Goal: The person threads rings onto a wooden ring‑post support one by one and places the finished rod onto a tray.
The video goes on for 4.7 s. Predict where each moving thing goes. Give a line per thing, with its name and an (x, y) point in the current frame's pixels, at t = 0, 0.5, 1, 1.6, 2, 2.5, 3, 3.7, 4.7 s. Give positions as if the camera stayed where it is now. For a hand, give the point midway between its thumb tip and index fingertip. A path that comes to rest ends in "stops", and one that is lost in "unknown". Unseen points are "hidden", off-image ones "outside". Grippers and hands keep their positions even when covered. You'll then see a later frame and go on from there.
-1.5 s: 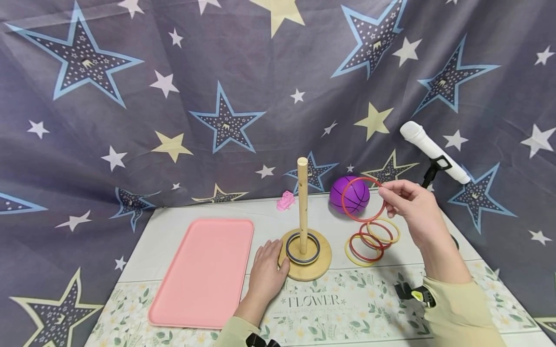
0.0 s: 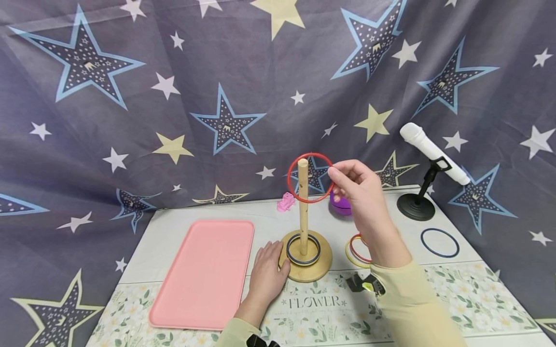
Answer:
red plastic ring: (311, 177) (304, 177) (301, 187) (302, 203) (303, 214) (303, 225) (303, 236) (303, 245) (304, 247)
right hand: (325, 170) (317, 171) (313, 180) (311, 196) (312, 207) (312, 217) (311, 228) (309, 235) (309, 237)

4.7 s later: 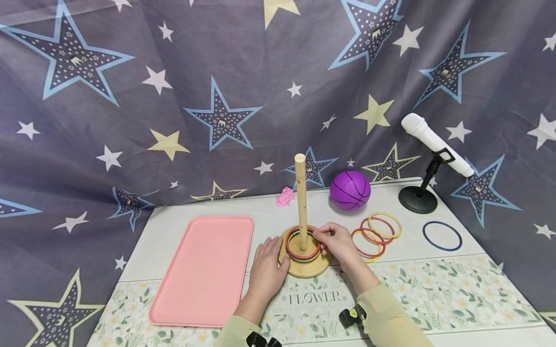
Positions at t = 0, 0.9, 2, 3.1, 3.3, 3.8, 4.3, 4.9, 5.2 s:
right hand: (309, 233) (308, 232) (336, 223) (395, 225) (403, 226) (415, 230) (420, 233) stops

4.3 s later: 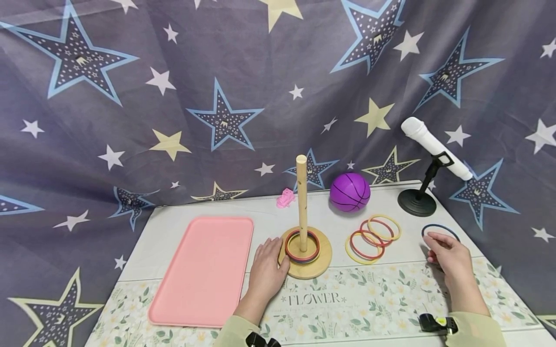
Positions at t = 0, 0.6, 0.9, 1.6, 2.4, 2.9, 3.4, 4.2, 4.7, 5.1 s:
blue plastic ring: (440, 238) (441, 238) (441, 238) (435, 238) (431, 238) (429, 238) (429, 236) (432, 232) (432, 231) (427, 229)
right hand: (419, 235) (420, 237) (420, 237) (416, 242) (413, 246) (414, 246) (414, 244) (423, 234) (432, 229) (434, 226)

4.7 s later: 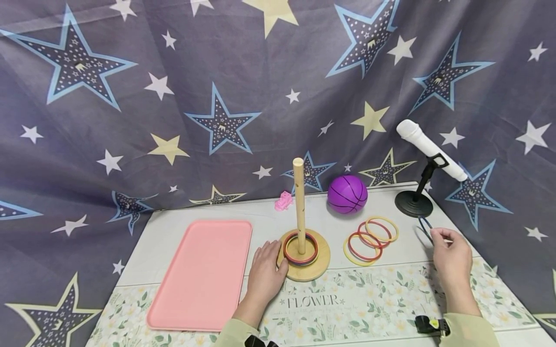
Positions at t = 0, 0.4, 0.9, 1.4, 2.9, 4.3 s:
blue plastic ring: (428, 231) (423, 229) (417, 224) (407, 212) (356, 190) (306, 177)
right hand: (428, 230) (431, 227) (428, 219) (418, 205) (370, 177) (320, 168)

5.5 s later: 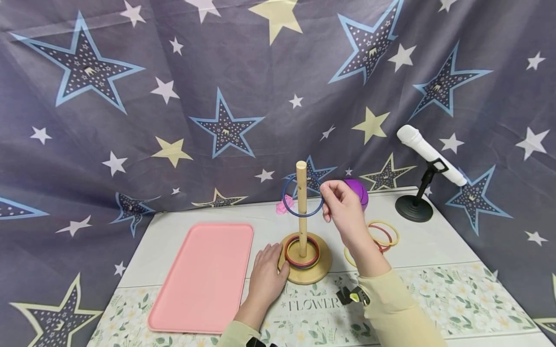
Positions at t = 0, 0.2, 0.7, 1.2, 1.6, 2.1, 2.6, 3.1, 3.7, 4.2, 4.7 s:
blue plastic ring: (303, 196) (304, 201) (304, 212) (305, 220) (305, 227) (303, 236) (301, 241) (301, 242) (301, 245) stops
right hand: (315, 188) (316, 193) (316, 204) (315, 213) (314, 219) (311, 227) (309, 231) (308, 233) stops

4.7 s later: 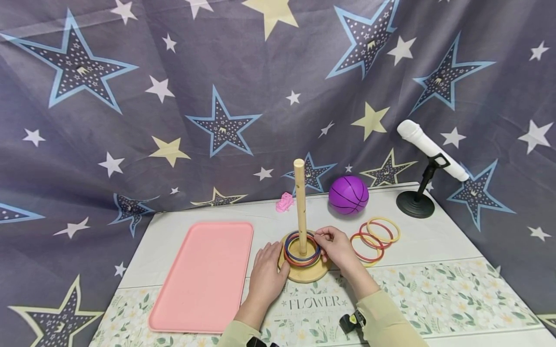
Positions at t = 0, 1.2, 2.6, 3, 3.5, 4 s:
right hand: (309, 235) (341, 230) (371, 232) (371, 234) (369, 238) (368, 239)

